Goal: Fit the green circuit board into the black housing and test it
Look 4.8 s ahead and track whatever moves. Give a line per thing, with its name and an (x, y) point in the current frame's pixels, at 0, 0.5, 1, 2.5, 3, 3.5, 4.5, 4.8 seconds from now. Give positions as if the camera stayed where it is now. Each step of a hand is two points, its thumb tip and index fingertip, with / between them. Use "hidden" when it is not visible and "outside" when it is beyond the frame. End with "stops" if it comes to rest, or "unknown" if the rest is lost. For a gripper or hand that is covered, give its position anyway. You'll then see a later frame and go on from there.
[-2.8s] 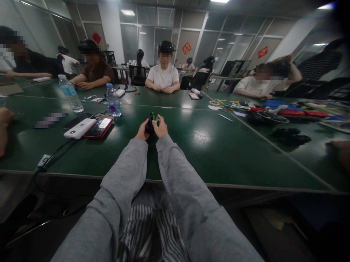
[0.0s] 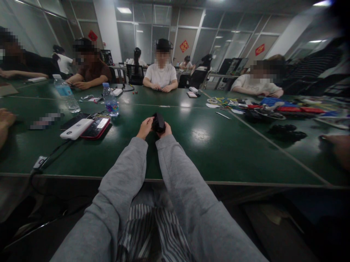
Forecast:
black plastic housing: (159, 123) (158, 122) hidden (151, 124) (151, 124) (151, 126) (148, 125) (151, 127)
green circuit board: hidden hidden (162, 123) (160, 122) (158, 121) (154, 118) (149, 122) hidden

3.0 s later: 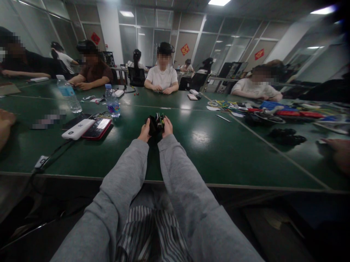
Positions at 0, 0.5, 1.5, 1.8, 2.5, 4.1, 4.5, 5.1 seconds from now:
black plastic housing: (153, 126) (152, 127) (149, 127) (153, 129) (162, 124) (158, 122) (154, 120) (150, 125)
green circuit board: (160, 122) (156, 120) (151, 123) hidden hidden (162, 132) (164, 124) (164, 124)
right hand: (164, 119)/(164, 115) (157, 120)/(160, 114) (157, 119)/(155, 119) (156, 122)/(156, 121) (167, 123)/(165, 122) stops

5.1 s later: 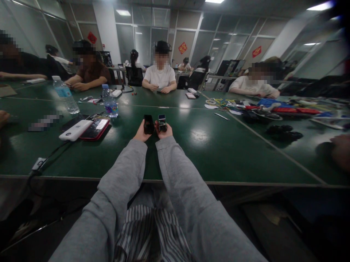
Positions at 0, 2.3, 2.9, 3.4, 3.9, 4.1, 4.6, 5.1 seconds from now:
black plastic housing: (148, 124) (149, 126) (148, 126) (151, 127) (159, 124) (159, 123) (159, 123) (156, 124)
green circuit board: (162, 123) (153, 120) (149, 122) hidden hidden hidden hidden hidden
right hand: (164, 122)/(161, 120) (152, 120)/(154, 115) (160, 119)/(158, 118) (154, 120)/(154, 121) (163, 121)/(159, 121) (164, 122)/(160, 121) (164, 123)/(159, 121) (161, 121)/(156, 120)

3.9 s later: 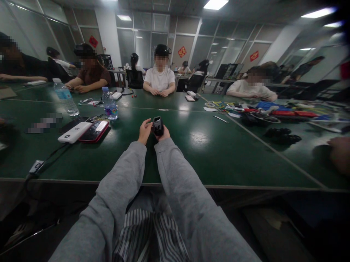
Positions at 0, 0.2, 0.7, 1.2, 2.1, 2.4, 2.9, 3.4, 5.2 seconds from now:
black plastic housing: (158, 126) (159, 126) (158, 126) (156, 126) (147, 125) (145, 127) (148, 127) (147, 127) (157, 127)
green circuit board: hidden hidden hidden hidden (160, 126) (160, 124) (160, 118) (152, 120) hidden
left hand: (153, 123)/(152, 119) (153, 123)/(153, 120) (155, 124)/(153, 120) (161, 127)/(155, 120) (143, 118)/(149, 121) (139, 121)/(147, 123) (142, 120)/(151, 123) (143, 120)/(152, 123) (152, 123)/(154, 120)
right hand: (163, 124)/(159, 123) (163, 125)/(160, 123) (163, 125)/(159, 123) (161, 123)/(156, 123) (163, 125)/(159, 123) (164, 124)/(161, 121) (162, 118)/(164, 114) (152, 122)/(155, 116) (161, 122)/(159, 123)

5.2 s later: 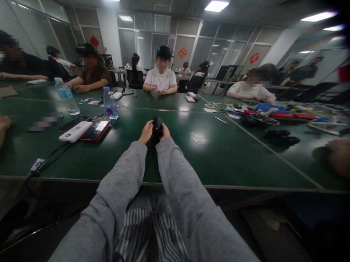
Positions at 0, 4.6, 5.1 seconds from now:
left hand: (153, 124)/(155, 120) (160, 125)/(154, 121) (155, 125)/(151, 120)

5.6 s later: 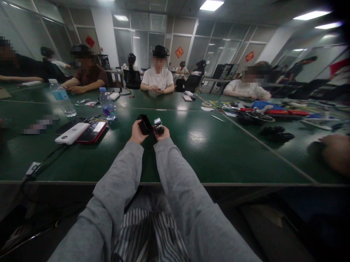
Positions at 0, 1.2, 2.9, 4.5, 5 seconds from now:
black plastic housing: (145, 124) (145, 128) hidden (148, 130) (150, 132)
green circuit board: (159, 127) (158, 127) (149, 122) (149, 126) hidden
right hand: (162, 126)/(158, 123) (161, 126)/(157, 123) (150, 123)/(149, 116) (157, 123)/(155, 121) (153, 124)/(151, 123)

